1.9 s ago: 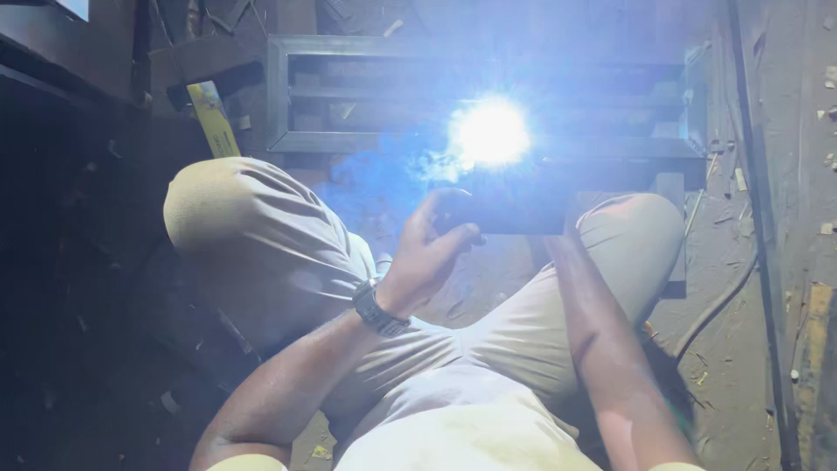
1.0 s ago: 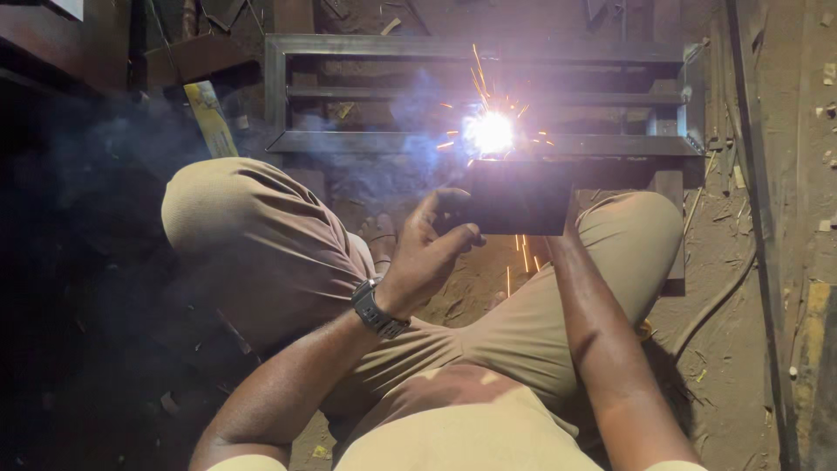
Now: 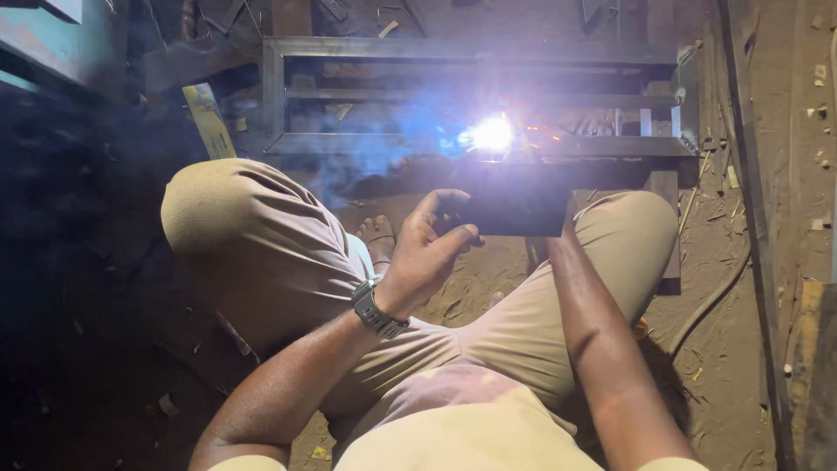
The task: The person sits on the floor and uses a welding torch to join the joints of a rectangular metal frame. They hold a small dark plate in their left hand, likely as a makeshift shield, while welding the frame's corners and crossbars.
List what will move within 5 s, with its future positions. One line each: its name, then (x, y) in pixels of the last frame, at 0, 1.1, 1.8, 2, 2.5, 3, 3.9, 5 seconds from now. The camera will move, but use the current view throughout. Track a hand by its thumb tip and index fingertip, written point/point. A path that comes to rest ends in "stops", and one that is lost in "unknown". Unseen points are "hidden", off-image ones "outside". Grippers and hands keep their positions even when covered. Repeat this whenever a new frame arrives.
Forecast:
small dark rectangular welding glass plate: (518, 199) (521, 197) (517, 198) (511, 187) (535, 175) (483, 129) (165, 0) (259, 32)
welding torch (electrode holder) with cable: hidden hidden (535, 144) (543, 125) (542, 105) (542, 25) outside outside
left hand: (473, 231)/(470, 203) (476, 229)/(474, 197) (472, 228)/(468, 201) (473, 222)/(468, 192) (492, 215)/(489, 168) (450, 174)/(446, 134) (219, 85)/(205, 74) (297, 78)/(275, 71)
right hand: (524, 175)/(529, 162) (526, 173)/(530, 159) (536, 167)/(540, 154) (543, 159)/(553, 147) (544, 161)/(553, 138) (550, 82)/(576, 18) (418, 19)/outside (423, 23)/outside

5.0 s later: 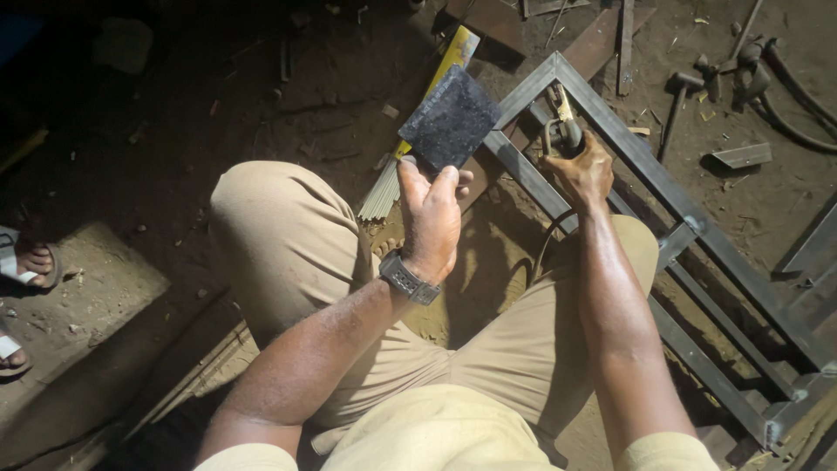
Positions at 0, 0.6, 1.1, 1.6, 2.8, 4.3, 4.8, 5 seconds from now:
small dark rectangular welding glass plate: (451, 119) (555, 170) (558, 176) (554, 171) (467, 137) (560, 168) (463, 131) (480, 137)
left hand: (453, 170)/(438, 149) (514, 206)/(520, 177) (516, 208)/(521, 174) (517, 204)/(524, 175) (471, 184)/(456, 167) (516, 201)/(515, 177) (464, 181)/(451, 160) (471, 184)/(459, 162)
right hand: (544, 160)/(585, 129) (553, 152)/(570, 137) (551, 153)/(570, 137) (551, 157)/(570, 139) (545, 163)/(585, 134) (558, 156)/(583, 140) (543, 167)/(578, 137) (540, 169)/(577, 137)

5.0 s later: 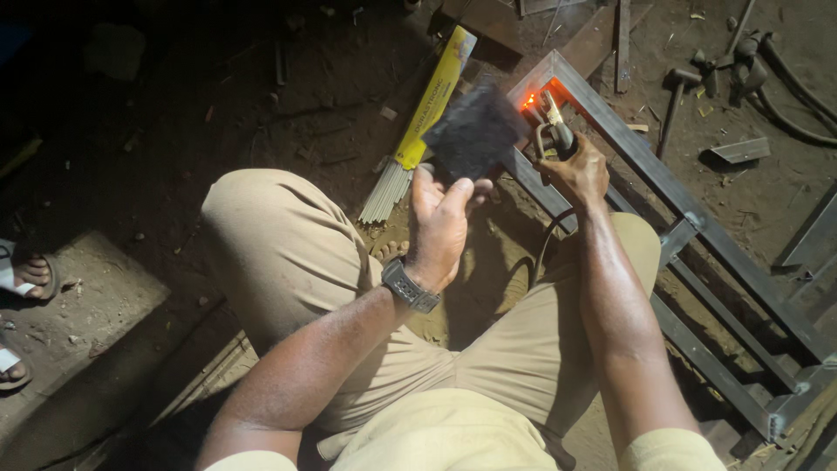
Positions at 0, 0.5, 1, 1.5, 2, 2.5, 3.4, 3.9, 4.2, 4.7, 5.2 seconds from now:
small dark rectangular welding glass plate: (476, 133) (558, 178) (556, 179) (541, 171) (459, 128) (468, 129) (552, 181) (478, 148) (459, 145) (450, 134) (553, 183)
left hand: (468, 181)/(455, 159) (509, 210)/(514, 178) (510, 209)/(516, 178) (501, 204)/(502, 179) (458, 178)/(444, 158) (458, 179)/(440, 158) (508, 209)/(512, 178) (471, 196)/(459, 169) (458, 196)/(444, 170) (451, 187)/(435, 168) (504, 211)/(511, 184)
right hand: (536, 165)/(572, 132) (539, 159)/(570, 136) (544, 157)/(568, 138) (545, 152)/(564, 138) (537, 163)/(571, 135) (535, 163)/(568, 132) (556, 148)/(566, 140) (535, 165)/(563, 139) (524, 170)/(556, 145) (533, 174)/(569, 146) (538, 167)/(564, 143)

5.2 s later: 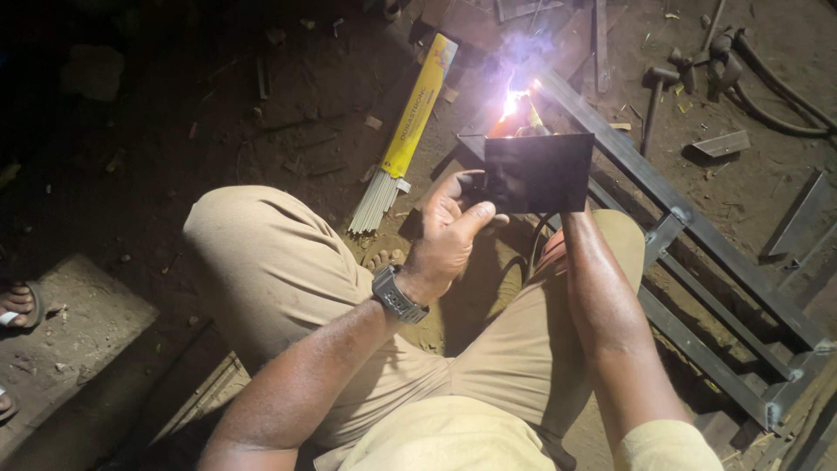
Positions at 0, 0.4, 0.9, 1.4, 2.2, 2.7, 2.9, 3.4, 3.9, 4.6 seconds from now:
small dark rectangular welding glass plate: (538, 173) (537, 175) (453, 133) (499, 143) (547, 180) (504, 147) (453, 136) (519, 159) (542, 180) (505, 153)
welding torch (electrode holder) with cable: (532, 124) (533, 127) (547, 128) (551, 131) (535, 126) (553, 129) (545, 133) (534, 115) (533, 131) (548, 127)
left hand: (491, 204)/(496, 176) (493, 206)/(498, 177) (447, 181)/(428, 161) (470, 190)/(462, 167) (498, 206)/(504, 175) (473, 193)/(469, 171) (446, 182)/(433, 161) (481, 195)/(481, 171) (496, 207)/(503, 181) (477, 196)/(472, 173)
right hand: (526, 158)/(550, 132) (527, 153)/(553, 134) (526, 154)/(555, 129) (525, 158)/(552, 136) (528, 161)/(559, 137) (530, 156)/(562, 131) (528, 160)/(563, 131) (528, 157)/(559, 132) (533, 156)/(560, 134) (536, 143)/(562, 124)

